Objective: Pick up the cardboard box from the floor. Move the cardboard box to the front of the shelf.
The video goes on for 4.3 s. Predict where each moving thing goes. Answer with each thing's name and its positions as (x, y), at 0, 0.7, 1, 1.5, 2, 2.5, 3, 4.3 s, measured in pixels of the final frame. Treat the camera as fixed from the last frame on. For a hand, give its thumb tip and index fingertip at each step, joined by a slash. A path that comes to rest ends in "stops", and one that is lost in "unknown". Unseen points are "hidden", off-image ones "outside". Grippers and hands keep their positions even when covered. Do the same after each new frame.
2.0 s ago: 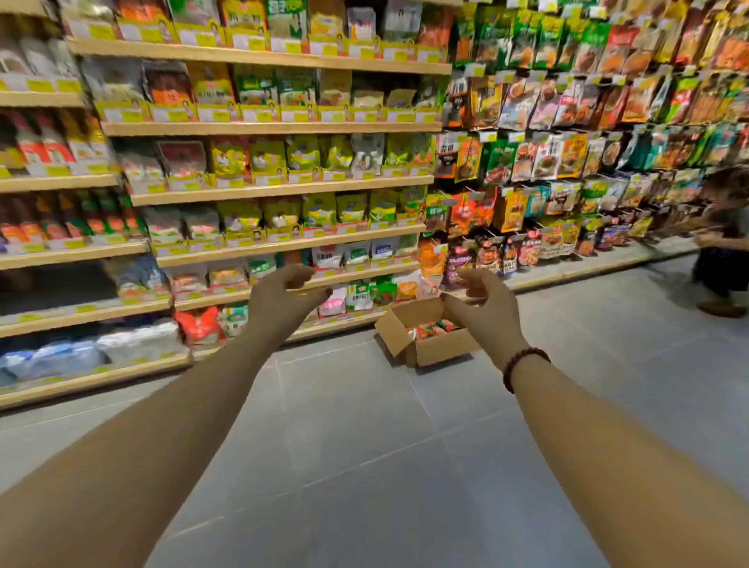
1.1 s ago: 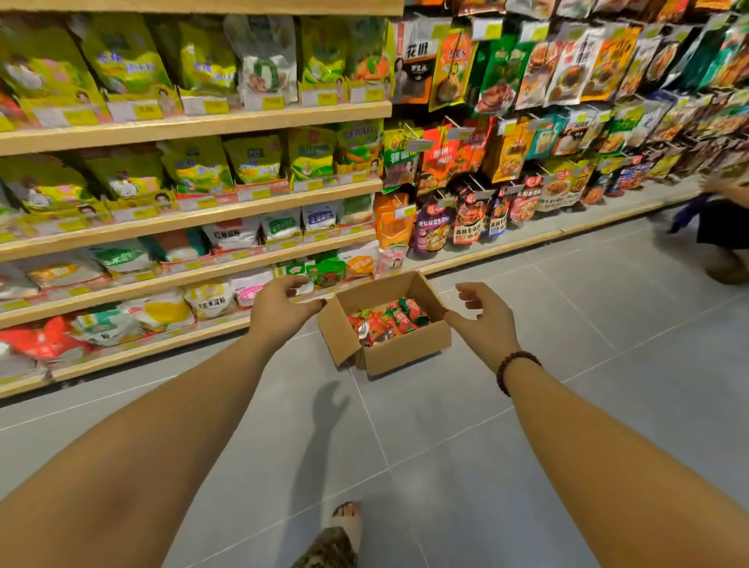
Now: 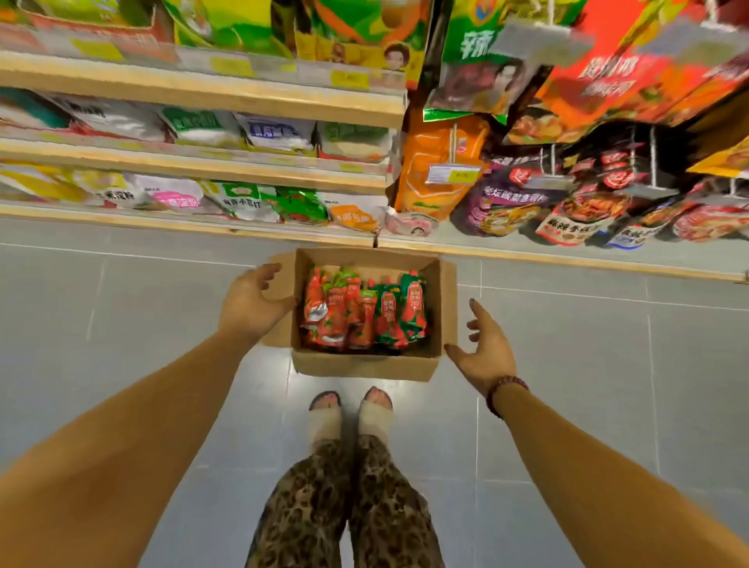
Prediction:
open cardboard box: (365, 313) (367, 305) (366, 304) (370, 304) (319, 325) (22, 455) outside outside
green ketchup pouch: (412, 305) (412, 305) (412, 301) (410, 304) (377, 303) (102, 337) outside outside
green ketchup pouch: (390, 316) (390, 316) (387, 311) (385, 313) (348, 324) (68, 409) outside outside
left hand: (299, 299)/(280, 267) (307, 321)/(292, 286) (293, 323)/(293, 280) (287, 319)/(290, 273) (211, 360)/(194, 304) outside outside outside
right hand: (442, 342)/(472, 301) (429, 331)/(446, 295) (427, 326)/(446, 292) (436, 327)/(443, 285) (417, 317)/(408, 263) (166, 290)/(33, 194) outside outside

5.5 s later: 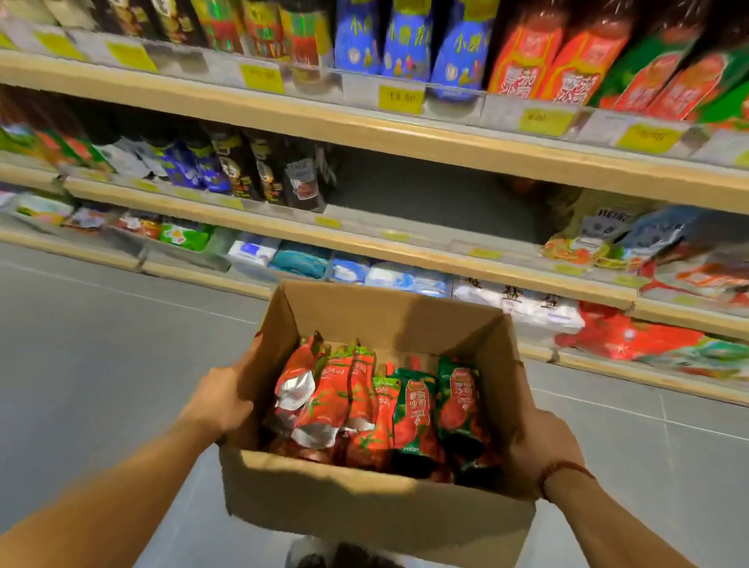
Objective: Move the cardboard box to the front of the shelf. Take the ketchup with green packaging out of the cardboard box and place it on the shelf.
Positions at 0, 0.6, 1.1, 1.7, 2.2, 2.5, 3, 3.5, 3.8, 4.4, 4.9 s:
open cardboard box: (380, 422) (388, 414) (387, 407) (390, 394) stops
green ketchup pouch: (459, 404) (440, 406) (435, 402) (440, 400) (446, 395) (450, 397) (445, 390) (459, 319) (502, 267) (523, 226) (549, 171)
left hand: (246, 395)/(256, 332) (309, 381)/(314, 340) (313, 380)/(309, 339) (412, 378)/(423, 347) (449, 404)/(456, 366) (451, 403)/(460, 369) (441, 408)/(456, 365) (452, 344)/(471, 297) (497, 291)/(518, 226) (462, 239)/(455, 234) (462, 242)/(454, 241)
right hand: (503, 433)/(514, 394) (471, 423)/(492, 381) (470, 411)/(490, 375) (469, 396)/(492, 364) (467, 395)/(489, 367) (465, 395)/(489, 366) (463, 390)/(487, 361) (445, 358)/(475, 311) (478, 313)/(522, 257) (492, 267)/(541, 219) (512, 220)/(551, 184)

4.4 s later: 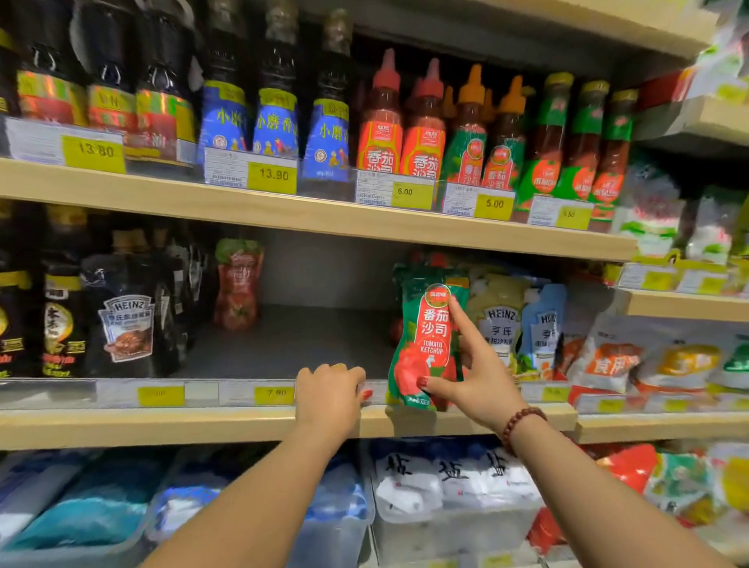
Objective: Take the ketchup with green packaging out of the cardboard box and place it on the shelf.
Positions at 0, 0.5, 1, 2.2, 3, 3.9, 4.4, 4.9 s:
green ketchup pouch: (429, 340) (427, 315) (408, 317) (418, 308) (403, 299) stops
left hand: (368, 381)/(356, 381) (369, 385)/(358, 387) (364, 392)/(356, 393) (362, 392)/(355, 390) (367, 430)/(366, 400) outside outside outside
right hand: (419, 383)/(447, 298) (414, 352)/(435, 309) (404, 366)/(422, 331) (417, 349)/(432, 279) (431, 457)/(445, 400) outside outside outside

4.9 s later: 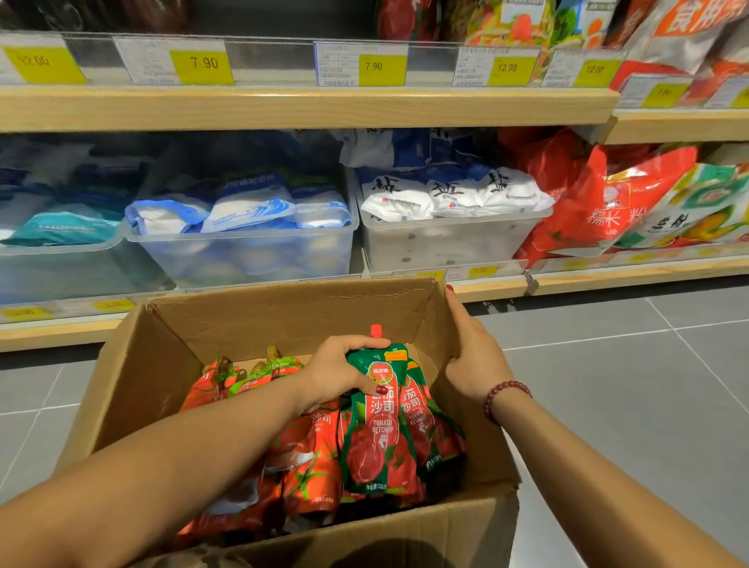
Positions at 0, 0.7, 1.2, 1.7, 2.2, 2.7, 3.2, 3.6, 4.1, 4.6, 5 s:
green ketchup pouch: (378, 416) (389, 183) (398, 69) outside (422, 14) (424, 24) (439, 24) (433, 25) (442, 22) stops
green ketchup pouch: (405, 468) (405, 468) (405, 468) (405, 468) (405, 468) (405, 468) (405, 468) (405, 468) (405, 468) (384, 441) (386, 444)
left hand: (380, 393)/(393, 345) (390, 142)/(410, 58) outside (363, 81)/(360, 25) (356, 68)/(360, 36) (355, 65)/(356, 35) (355, 66)/(356, 35) (349, 70)/(350, 21) (370, 302)/(379, 276) (380, 435)/(381, 371) (383, 456)/(385, 381)
right hand: (437, 352)/(447, 280) (386, 218)/(435, 87) (389, 54)/outside outside (398, 13)/outside (395, 32)/outside (412, 37)/outside (420, 20)/outside (417, 328)/(432, 268) (430, 350)/(446, 277) (439, 353)/(446, 279)

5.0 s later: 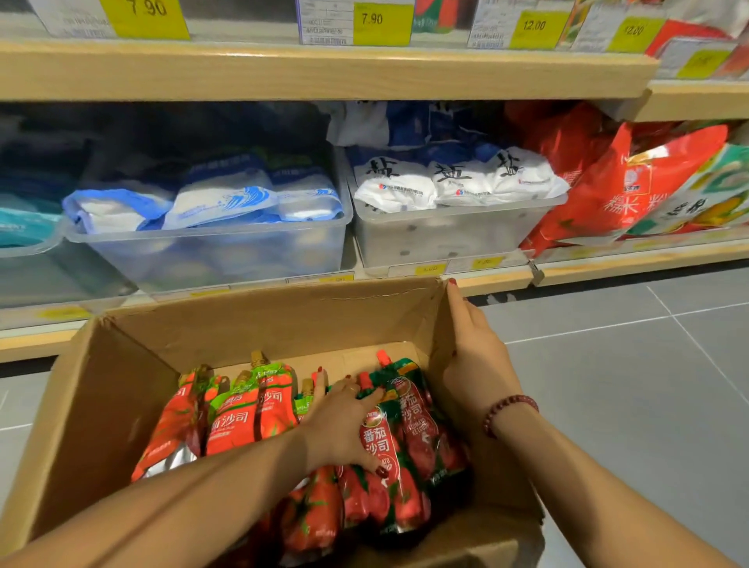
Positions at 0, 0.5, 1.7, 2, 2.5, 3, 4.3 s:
green ketchup pouch: (387, 457) (399, 459) (359, 109) outside outside outside outside
left hand: (384, 469)/(382, 384) (392, 442)/(408, 375) (354, 36)/outside outside (270, 4)/outside (268, 16)/outside (265, 21)/outside
right hand: (445, 359)/(453, 277) (447, 358)/(455, 275) (363, 174)/(419, 25) (354, 45)/outside outside outside outside

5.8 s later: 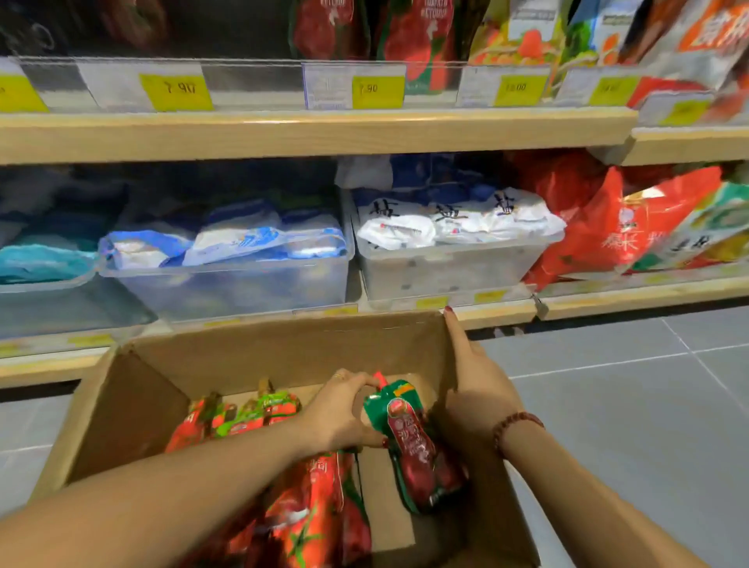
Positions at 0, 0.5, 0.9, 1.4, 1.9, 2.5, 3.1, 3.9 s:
green ketchup pouch: (413, 443) (419, 439) (422, 438) (414, 425) (359, 247) outside outside outside
left hand: (387, 442)/(385, 384) (423, 451)/(405, 384) (413, 430)/(412, 382) (407, 390)/(428, 361) (349, 201)/(388, 150) outside (271, 77)/(255, 76) (273, 78)/(259, 77)
right hand: (436, 389)/(452, 302) (439, 383)/(452, 298) (442, 385)/(450, 301) (434, 372)/(446, 307) (387, 268)/(394, 226) (358, 29)/outside outside outside

